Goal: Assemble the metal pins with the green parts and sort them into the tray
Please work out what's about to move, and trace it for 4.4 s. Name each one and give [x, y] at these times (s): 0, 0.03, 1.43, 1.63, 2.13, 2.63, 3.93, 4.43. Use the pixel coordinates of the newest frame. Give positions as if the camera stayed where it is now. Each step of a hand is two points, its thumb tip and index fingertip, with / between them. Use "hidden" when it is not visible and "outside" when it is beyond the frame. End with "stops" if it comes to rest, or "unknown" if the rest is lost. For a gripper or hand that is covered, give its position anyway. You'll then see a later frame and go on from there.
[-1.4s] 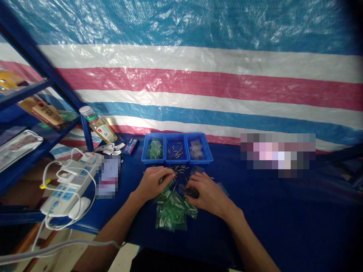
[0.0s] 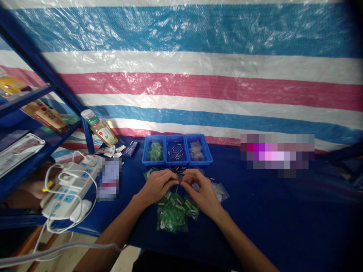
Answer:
right hand: [182, 184]/[183, 175] [183, 183]/[183, 174] [187, 180]/[185, 181] [189, 182]/[180, 177] [183, 183]/[180, 184] [186, 181]/[185, 170] [184, 182]/[184, 177] [184, 182]/[182, 184]

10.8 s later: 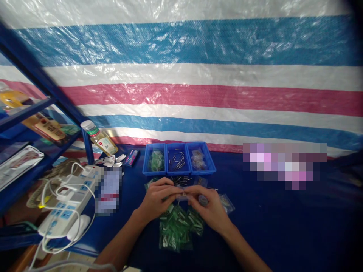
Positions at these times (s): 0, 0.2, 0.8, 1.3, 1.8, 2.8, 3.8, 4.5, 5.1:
small clear bag of pale parts: [183, 196] [183, 196] [184, 191] [202, 154] [198, 157] stops
small bag of green parts: [196, 224] [196, 224] [196, 224] [196, 224] [196, 224] [196, 224] [195, 222] [198, 220] [174, 247]
left hand: [177, 195]/[183, 192] [179, 198]/[180, 198] [178, 195]/[175, 202] [174, 190]/[173, 194] [174, 190]/[173, 194] [166, 185]/[166, 187] [176, 192]/[174, 194] stops
right hand: [188, 197]/[183, 194] [187, 197]/[187, 201] [191, 193]/[188, 194] [202, 168]/[205, 153] [211, 175]/[208, 173] [208, 188]/[203, 186] [199, 239]/[193, 221] [202, 226]/[202, 232] [176, 257]/[172, 253]

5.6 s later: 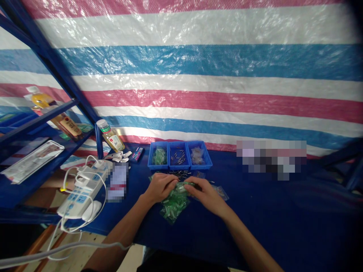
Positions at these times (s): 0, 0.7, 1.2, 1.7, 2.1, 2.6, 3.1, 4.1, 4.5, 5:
small bag of green parts: [182, 187] [183, 181] [185, 182] [184, 178] stops
left hand: [177, 182]/[179, 182] [179, 182]/[177, 182] [179, 182]/[182, 181] [178, 181]/[177, 178] [177, 180]/[182, 177] [176, 180]/[178, 177] [176, 179]/[182, 175] [175, 180]/[182, 177] [178, 180]/[180, 178] [177, 179]/[175, 177]
right hand: [184, 187]/[183, 189] [189, 179]/[194, 181] [193, 176]/[189, 182] [187, 181]/[186, 182] [193, 178]/[189, 179] [190, 179]/[189, 182] [193, 178]/[188, 176] [193, 177]/[193, 175] [192, 179]/[187, 177] [191, 178]/[189, 178]

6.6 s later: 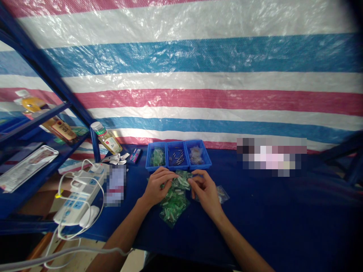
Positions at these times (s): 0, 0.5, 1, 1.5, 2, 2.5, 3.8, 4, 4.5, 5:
small bag of green parts: [182, 181] [184, 180] [182, 178] [182, 179] [182, 178] [182, 179] [182, 178] [183, 179] [183, 179] [172, 169]
left hand: [173, 180]/[180, 177] [175, 180]/[179, 179] [173, 178]/[178, 176] [175, 180]/[177, 179] [173, 179]/[178, 176] [174, 180]/[178, 179] [174, 180]/[176, 176] [173, 179]/[179, 176] [174, 180]/[178, 179] [164, 169]/[164, 168]

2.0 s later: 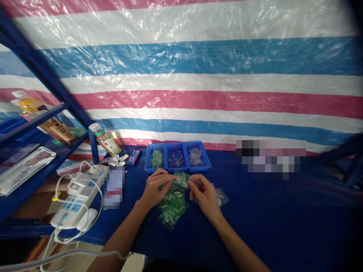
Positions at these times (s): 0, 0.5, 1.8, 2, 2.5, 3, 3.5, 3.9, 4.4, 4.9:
small bag of green parts: [181, 181] [182, 181] [182, 180] [182, 181] [182, 181] [172, 171] [157, 157] stops
left hand: [172, 182]/[178, 178] [173, 182]/[177, 181] [174, 182]/[175, 178] [172, 181]/[178, 179] [174, 183]/[177, 181] [164, 171]/[163, 170] [148, 149]/[149, 148] [165, 173]/[167, 171] [172, 179]/[175, 177] [173, 179]/[176, 177]
right hand: [189, 182]/[189, 181] [190, 182]/[186, 181] [188, 182]/[188, 182] [189, 182]/[193, 179] [192, 180]/[188, 179] [191, 181]/[189, 175] [190, 182]/[186, 181] [184, 188]/[182, 190] [179, 190]/[180, 192] [180, 187]/[180, 190]

